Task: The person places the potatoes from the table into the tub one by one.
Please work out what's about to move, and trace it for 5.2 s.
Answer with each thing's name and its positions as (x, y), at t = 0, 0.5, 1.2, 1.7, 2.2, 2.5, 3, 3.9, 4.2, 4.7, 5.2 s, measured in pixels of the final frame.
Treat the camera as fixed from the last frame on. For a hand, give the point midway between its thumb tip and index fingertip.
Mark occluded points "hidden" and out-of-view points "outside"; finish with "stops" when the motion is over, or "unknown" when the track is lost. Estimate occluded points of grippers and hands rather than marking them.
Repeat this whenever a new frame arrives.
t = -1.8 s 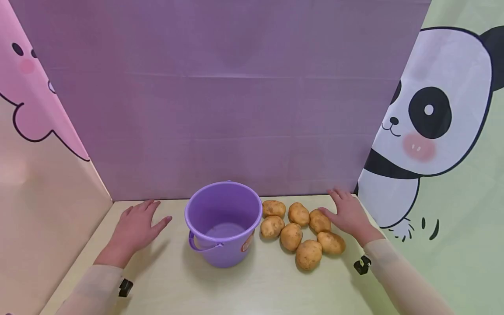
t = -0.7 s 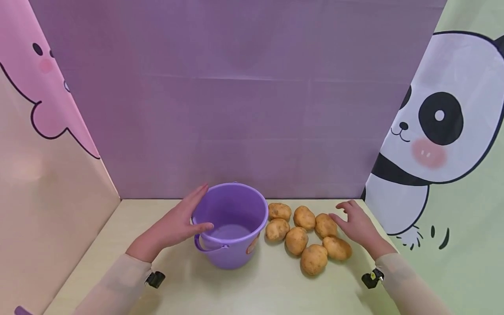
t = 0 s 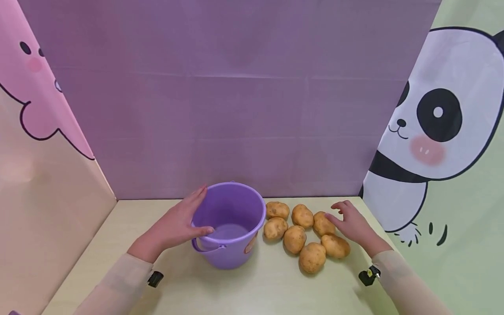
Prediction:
yellow-brown potato: (324, 224) (324, 224) (322, 223) (324, 219) (324, 211) (322, 206) (314, 198) (291, 184) (282, 184) (265, 184) (250, 187)
right hand: (319, 210) (312, 213) (309, 218) (310, 214) (311, 207) (307, 203) (300, 195) (277, 181) (268, 181) (252, 183) (237, 186)

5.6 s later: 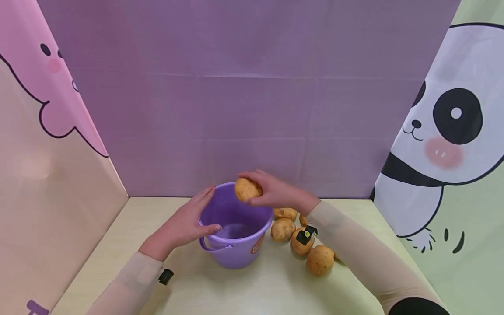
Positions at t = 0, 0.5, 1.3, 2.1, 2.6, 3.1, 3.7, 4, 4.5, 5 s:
yellow-brown potato: (248, 190) (243, 194) (237, 202) (242, 230) stops
right hand: (236, 188) (230, 193) (225, 200) (234, 195) (265, 194) (295, 207) (316, 225) (322, 232) (326, 238) (326, 244)

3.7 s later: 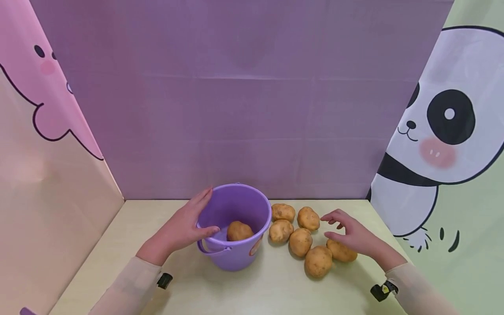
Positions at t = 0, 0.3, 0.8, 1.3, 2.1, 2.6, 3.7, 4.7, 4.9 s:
oblong yellow-brown potato: (342, 251) (342, 251) (342, 251) (340, 249) (341, 244) (342, 238) (328, 225) (308, 210) (303, 207)
right hand: (314, 226) (320, 233) (324, 239) (323, 245) (324, 240) (325, 233) (311, 221) (291, 208) (286, 206)

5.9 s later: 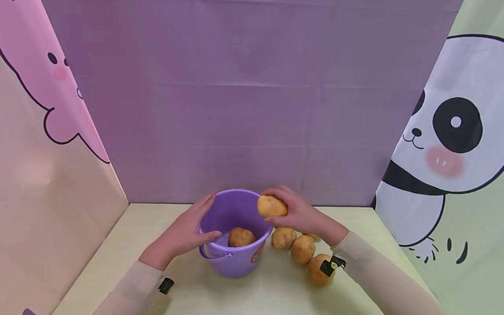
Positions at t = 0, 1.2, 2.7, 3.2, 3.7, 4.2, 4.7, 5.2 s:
oblong yellow-brown potato: (272, 207) (246, 212) (234, 220) (226, 242) stops
right hand: (256, 207) (232, 211) (221, 220) (222, 221) (224, 217) (259, 208) (289, 227) (300, 241)

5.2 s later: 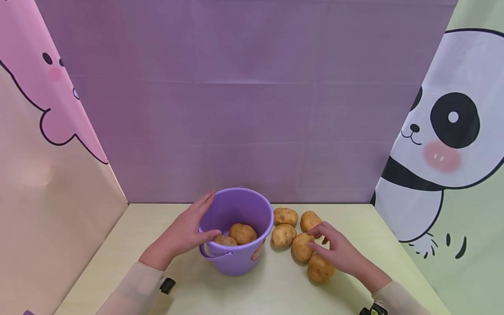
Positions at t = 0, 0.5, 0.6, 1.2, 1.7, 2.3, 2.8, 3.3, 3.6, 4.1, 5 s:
large round potato: (320, 269) (320, 269) (320, 269) (317, 266) (317, 267) (319, 264) (320, 255) (316, 245) (312, 238) (307, 229) (291, 216)
right hand: (299, 238) (303, 247) (304, 249) (302, 258) (304, 262) (305, 259) (305, 250) (302, 242) (298, 236) (292, 227) (277, 215)

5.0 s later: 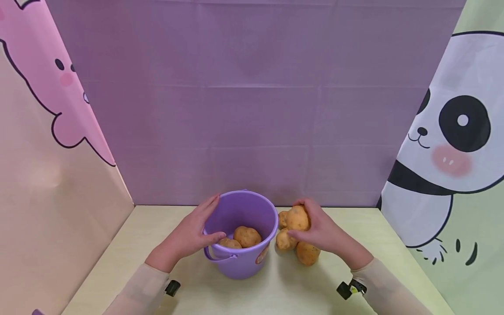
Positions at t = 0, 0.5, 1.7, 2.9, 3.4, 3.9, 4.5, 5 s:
large round potato: (298, 220) (288, 211) (263, 211) (254, 215) (254, 218) (250, 244) stops
right hand: (283, 218) (273, 211) (247, 211) (240, 216) (240, 218) (239, 218) (251, 212) (278, 223)

